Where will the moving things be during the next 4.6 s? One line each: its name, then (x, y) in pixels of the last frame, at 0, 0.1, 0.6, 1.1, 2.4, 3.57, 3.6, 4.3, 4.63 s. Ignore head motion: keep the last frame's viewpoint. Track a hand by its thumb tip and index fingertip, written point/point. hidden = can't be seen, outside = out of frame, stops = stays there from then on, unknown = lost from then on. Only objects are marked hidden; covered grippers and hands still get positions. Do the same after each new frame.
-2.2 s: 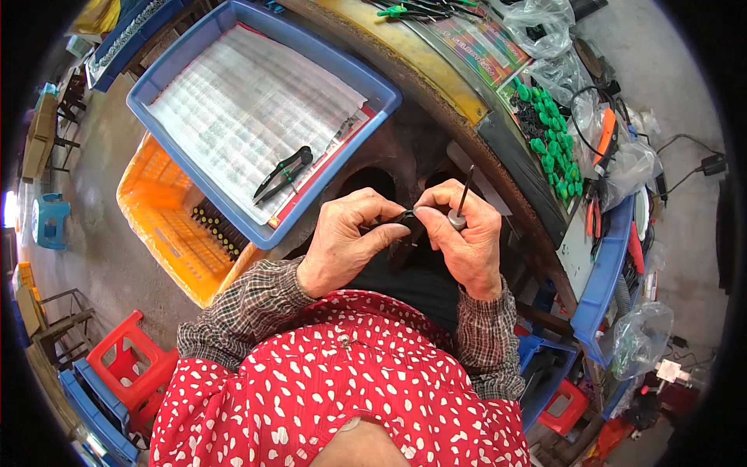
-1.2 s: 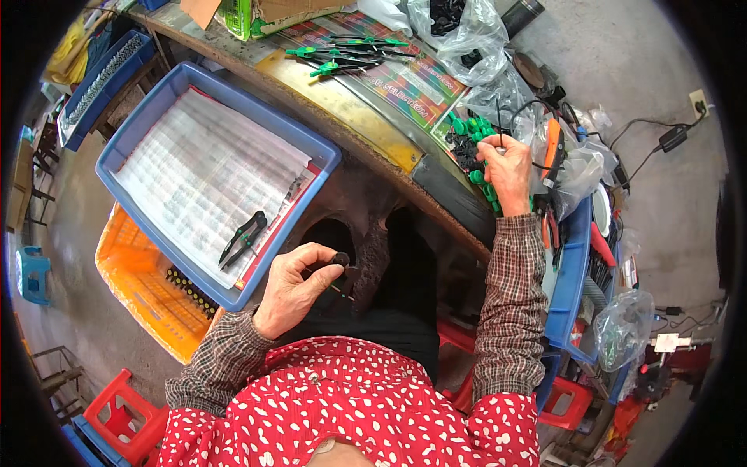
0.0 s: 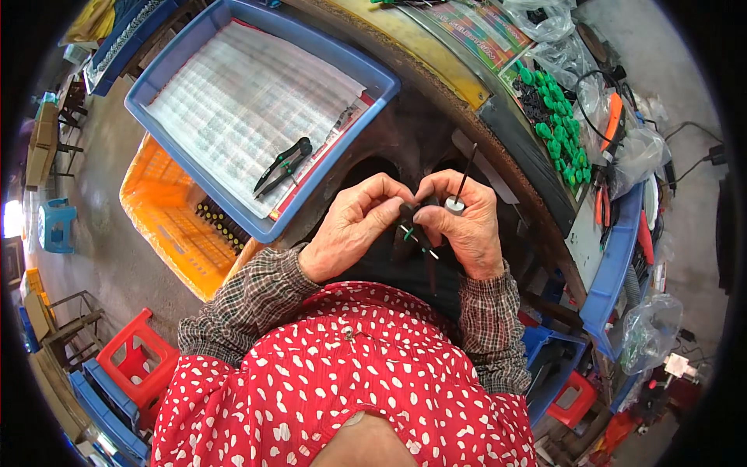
screwdriver with gray-collared handle: (454, 205) (459, 202) (449, 211) (444, 231) (431, 252) (421, 249) (421, 245) (318, 78) (286, 99)
black compass leg: (402, 229) (403, 216) (394, 202) (378, 209) (371, 211) (298, 216) (294, 213) (229, 116) (231, 111)
black compass leg: (424, 242) (418, 227) (422, 197) (415, 208) (404, 228) (379, 233) (378, 230) (304, 80) (257, 79)
threaded metal rod with green thumbwheel: (410, 233) (408, 221) (414, 195) (396, 208) (386, 223) (341, 229) (338, 226) (265, 111) (253, 106)
left hand: (404, 206)/(407, 201) (404, 209)/(398, 190) (397, 223)/(402, 204) (380, 201)/(398, 193) (372, 215)/(384, 197) (319, 228)/(310, 226) (303, 218)/(297, 217) (244, 112)/(248, 127) (242, 111)/(248, 121)
right hand: (409, 220)/(415, 199) (412, 211)/(421, 193) (405, 205)/(430, 184) (411, 227)/(412, 216) (400, 245)/(397, 248) (383, 258)/(390, 247) (390, 249)/(397, 238) (305, 90)/(325, 91) (255, 107)/(256, 89)

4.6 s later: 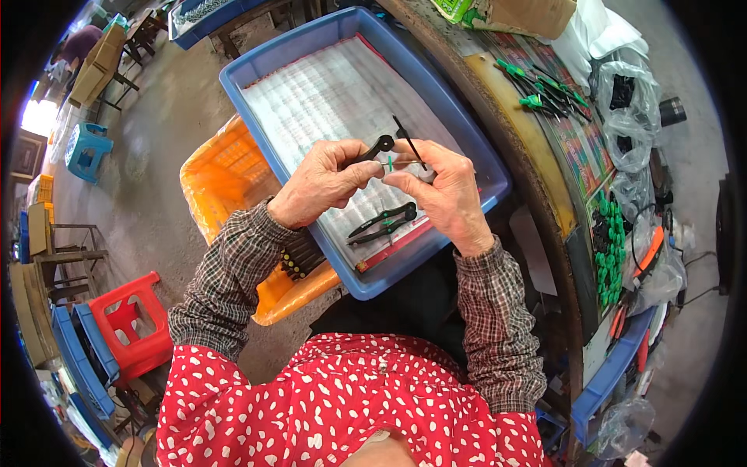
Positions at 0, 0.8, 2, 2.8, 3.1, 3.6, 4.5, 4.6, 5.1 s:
screwdriver with gray-collared handle: (427, 174) (429, 162) (418, 150) (428, 156) (474, 161) (534, 218) (582, 253) (573, 257) (530, 305)
black compass leg: (363, 156) (370, 139) (327, 111) (323, 101) hidden hidden (315, 114) stops
black compass leg: (406, 140) (422, 190) (408, 141) (423, 150) (438, 170) stops
black drawing compass with green head: (521, 77) (521, 77) (521, 77) (521, 77) (521, 77) (522, 81) (553, 157) (546, 186) (490, 252)
left hand: (378, 164)/(376, 173) (376, 149)/(385, 150) (330, 116)/(325, 110) (318, 112)/(318, 101) (347, 105)/(346, 93) (497, 74)/(506, 60) (533, 157)/(543, 138) (529, 191)/(540, 170) (510, 270)/(520, 233)
right hand: (394, 168)/(397, 147) (394, 162)/(395, 166) (398, 153)/(411, 154) (433, 161)/(435, 164) (460, 156)/(476, 156) (519, 210)/(527, 203) (568, 237)/(600, 217) (567, 238)/(595, 219) (508, 292)/(509, 283)

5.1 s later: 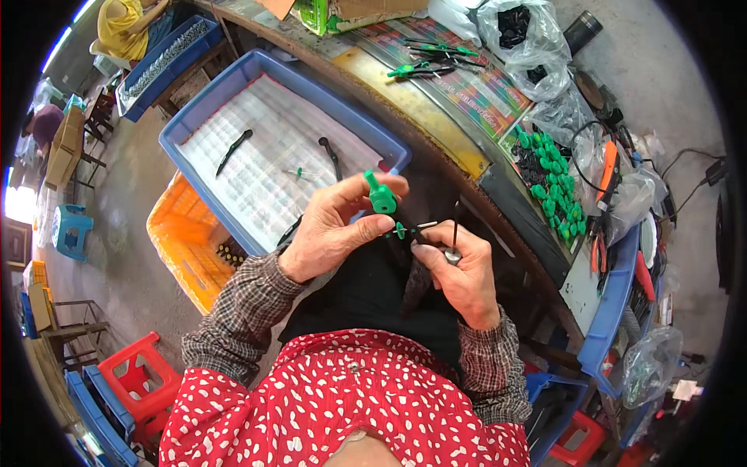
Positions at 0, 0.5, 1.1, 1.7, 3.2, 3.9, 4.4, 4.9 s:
screwdriver with gray-collared handle: (452, 255) (433, 274) (429, 283) (410, 279) (418, 289) (420, 296) stops
black drawing compass with green head: (390, 215) (382, 236) (374, 232) (387, 244) (367, 245) (365, 239) (364, 238) (358, 245)
left hand: (390, 218)/(399, 183) (378, 233)/(388, 220) (373, 235)/(374, 226) (382, 250)/(388, 235) (361, 249)/(364, 229) (364, 251)/(361, 235) (364, 251)/(359, 234) (353, 254)/(357, 235)
right hand: (420, 248)/(420, 238) (407, 278)/(411, 257) (425, 288)/(424, 255) (384, 293)/(387, 280) (409, 300)/(418, 269) (414, 307)/(415, 277) (412, 305)/(413, 277) (409, 313)/(403, 291)

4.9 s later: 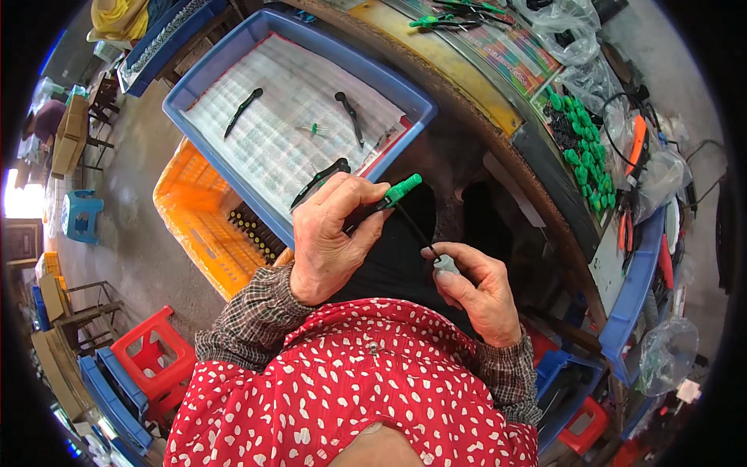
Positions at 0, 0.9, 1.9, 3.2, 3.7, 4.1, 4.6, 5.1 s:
screwdriver with gray-collared handle: (444, 265) (443, 261) (448, 244) (452, 240) (451, 238) (455, 240) (450, 242) (448, 240)
black drawing compass with green head: (381, 203) (383, 202) (380, 189) stops
left hand: (375, 213)/(381, 191) (386, 211)/(382, 196) (378, 194)/(377, 182) (383, 191)/(379, 178) (385, 196)/(379, 182) (386, 197)/(380, 183) (383, 195)/(378, 183) (380, 194)/(373, 183)
right hand: (437, 281)/(430, 256) (435, 274)/(430, 251) (443, 248)/(449, 226) (442, 245)/(457, 227) (443, 244)/(451, 223) (446, 252)/(454, 232) (440, 253)/(448, 230) (438, 251)/(450, 231)

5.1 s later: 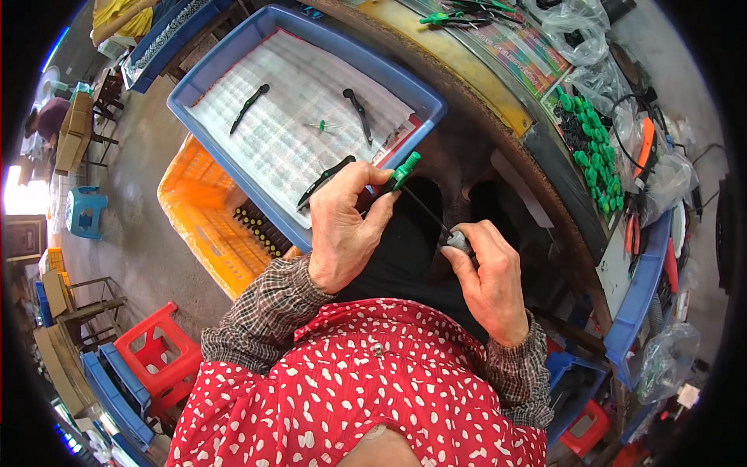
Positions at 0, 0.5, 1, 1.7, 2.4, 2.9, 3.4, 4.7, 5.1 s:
right hand: (447, 252)/(460, 232) (447, 245)/(464, 221) (451, 241)/(465, 217) (451, 251)/(464, 223) stops

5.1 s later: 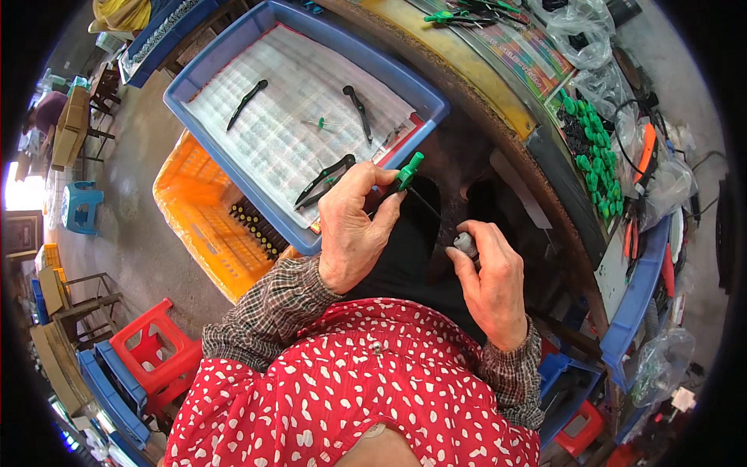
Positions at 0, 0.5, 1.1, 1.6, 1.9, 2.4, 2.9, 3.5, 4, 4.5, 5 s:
screwdriver with gray-collared handle: (465, 243) (463, 240) (468, 238) (465, 240) (464, 241) (472, 244) (450, 213) (460, 218) (472, 217) (480, 218) (603, 140)
black drawing compass with green head: (394, 184) (393, 183) (395, 185) (396, 184) (394, 184) (400, 189) (416, 197) (434, 199) (443, 197) (442, 196) (428, 198)
left hand: (397, 193)/(393, 179) (396, 191)/(392, 178) (397, 192)/(393, 178) (397, 192)/(393, 178) (396, 193)/(391, 179) (403, 201)/(398, 189) (412, 215)/(410, 196) (427, 214)/(425, 198) (436, 213)/(436, 198) (436, 209)/(434, 193) (427, 210)/(424, 195)
right hand: (450, 252)/(463, 227) (452, 252)/(465, 226) (456, 247)/(468, 218) (454, 248)/(464, 222) (450, 247)/(462, 223) (449, 243)/(464, 230) (425, 210)/(436, 202) (444, 216)/(455, 203) (448, 210)/(461, 202) (459, 209)/(473, 200) (590, 134)/(593, 135)

